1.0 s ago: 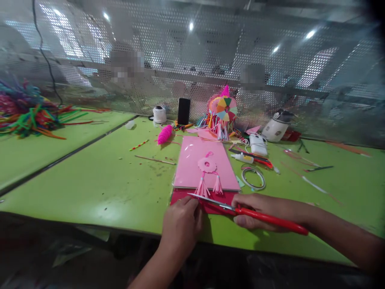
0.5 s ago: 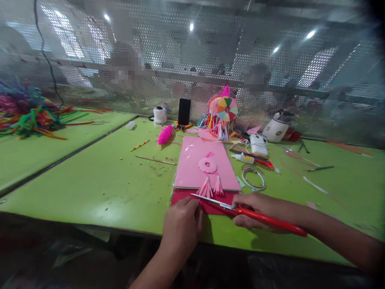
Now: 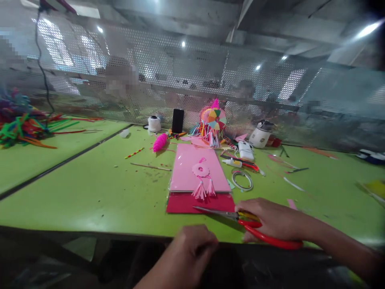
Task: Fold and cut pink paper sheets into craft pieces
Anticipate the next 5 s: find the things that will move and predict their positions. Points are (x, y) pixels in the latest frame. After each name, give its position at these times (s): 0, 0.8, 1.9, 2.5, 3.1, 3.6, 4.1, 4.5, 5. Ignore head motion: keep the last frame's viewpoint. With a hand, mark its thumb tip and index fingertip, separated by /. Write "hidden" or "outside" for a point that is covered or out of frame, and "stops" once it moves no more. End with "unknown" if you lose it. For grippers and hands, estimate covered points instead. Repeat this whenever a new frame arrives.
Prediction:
scissors with red and yellow handles: (242, 218) (268, 196) (270, 200) stops
pink paper ring ornament with tassels: (202, 172) (200, 170) (202, 168) (200, 167) (203, 169) (204, 169) (203, 164) (206, 164) (211, 159)
left hand: (211, 242)/(217, 254) (198, 160)/(196, 163) (211, 158)/(209, 156) (210, 159)/(210, 155) (213, 158)/(212, 155) (213, 158)/(212, 154) (212, 153)/(210, 150) (215, 149)/(209, 142) (225, 145)/(219, 135)
right hand: (245, 244)/(240, 221) (270, 201)/(270, 196) (213, 146)/(215, 142) (218, 155)/(208, 146) (218, 145)/(215, 147) (220, 147)/(214, 148) (220, 139)/(211, 127) (211, 144)/(213, 149) (221, 141)/(223, 147)

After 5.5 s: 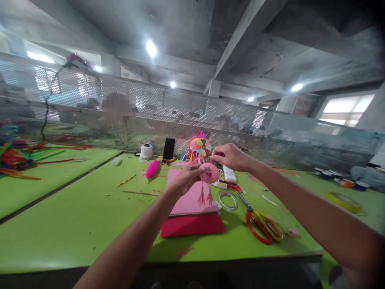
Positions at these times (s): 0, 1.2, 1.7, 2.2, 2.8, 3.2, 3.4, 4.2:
pink paper ring ornament with tassels: (209, 174) (212, 181) (211, 183) (211, 184) (211, 183) (206, 175) (202, 173) (206, 151)
left hand: (208, 169)/(210, 169) (214, 182)/(214, 179) (213, 184)/(212, 181) (212, 186)/(213, 181) (216, 177)/(214, 178) (213, 170)/(207, 172) (208, 169)/(202, 171) (181, 180)/(181, 178)
right hand: (212, 157)/(215, 163) (214, 161)/(218, 166) (214, 163)/(216, 167) (214, 164)/(217, 169) (216, 165)/(217, 169) (209, 163)/(214, 166) (208, 162)/(211, 163) (202, 136)/(203, 136)

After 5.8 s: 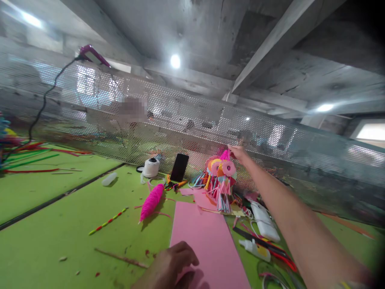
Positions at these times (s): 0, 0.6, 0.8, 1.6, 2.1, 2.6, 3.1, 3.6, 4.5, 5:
left hand: (186, 273)/(199, 271) (188, 277)/(202, 273) (190, 279)/(201, 277) (192, 265)/(200, 264) (194, 260)/(196, 255) (194, 266)/(194, 260) (196, 267)/(192, 256) (197, 265)/(192, 254) (186, 262)/(190, 264) (188, 273)/(194, 284)
right hand: (227, 147)/(228, 146) (224, 153)/(227, 151) (225, 154)/(227, 152) (238, 191)/(237, 194) outside outside unknown

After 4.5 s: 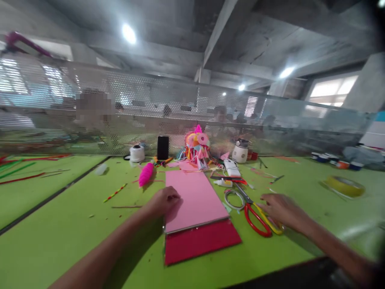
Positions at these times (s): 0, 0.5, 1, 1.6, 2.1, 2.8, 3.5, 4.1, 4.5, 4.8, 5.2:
black smartphone: (163, 148) (163, 148) (161, 148) (181, 189) (193, 192) stops
left hand: (177, 200)/(180, 201) (178, 202)/(182, 206) (178, 204)/(181, 210) (168, 175)/(183, 181) (184, 177)/(201, 188) (184, 183)/(199, 187) (181, 182)/(199, 186) (179, 181)/(196, 184) stops
right hand: (258, 202)/(259, 204) (168, 153)/(170, 153) (161, 148)/(162, 148) (189, 185)/(196, 192) (200, 188)/(194, 185) (202, 203)/(198, 187) (198, 226)/(193, 215) (200, 208)/(196, 189) (193, 217)/(188, 197) (196, 214)/(194, 200) (203, 210)/(197, 203)

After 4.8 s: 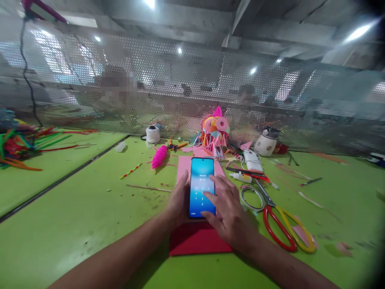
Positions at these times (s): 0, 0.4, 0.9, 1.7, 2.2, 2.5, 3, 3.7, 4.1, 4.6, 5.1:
left hand: (190, 171)/(211, 175) (189, 171)/(208, 175) (191, 172)/(212, 176) (189, 170)/(210, 176) (189, 171)/(210, 178) (189, 172)/(209, 178) (185, 169)/(206, 173) (184, 167)/(205, 172) (185, 168)/(205, 173) (186, 169)/(204, 172) (190, 173)/(210, 178)
right hand: (205, 211)/(204, 195) (213, 208)/(208, 199) (204, 212)/(202, 190) (205, 217)/(202, 202) (213, 208)/(210, 205) (216, 202)/(210, 194) (214, 207)/(208, 194) (211, 212)/(204, 197) (209, 213)/(204, 197) (213, 208)/(208, 195) (213, 199)/(212, 179)

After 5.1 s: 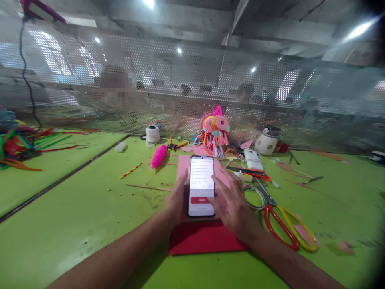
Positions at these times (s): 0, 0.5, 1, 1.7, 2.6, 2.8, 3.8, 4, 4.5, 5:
right hand: (213, 198)/(212, 177) (213, 198)/(213, 178) (212, 199)/(212, 180) (213, 200)/(212, 185) (211, 199)/(212, 188) (213, 197)/(213, 186) (205, 201)/(206, 178) (213, 196)/(213, 180) (213, 200)/(210, 186) (217, 199)/(215, 186)

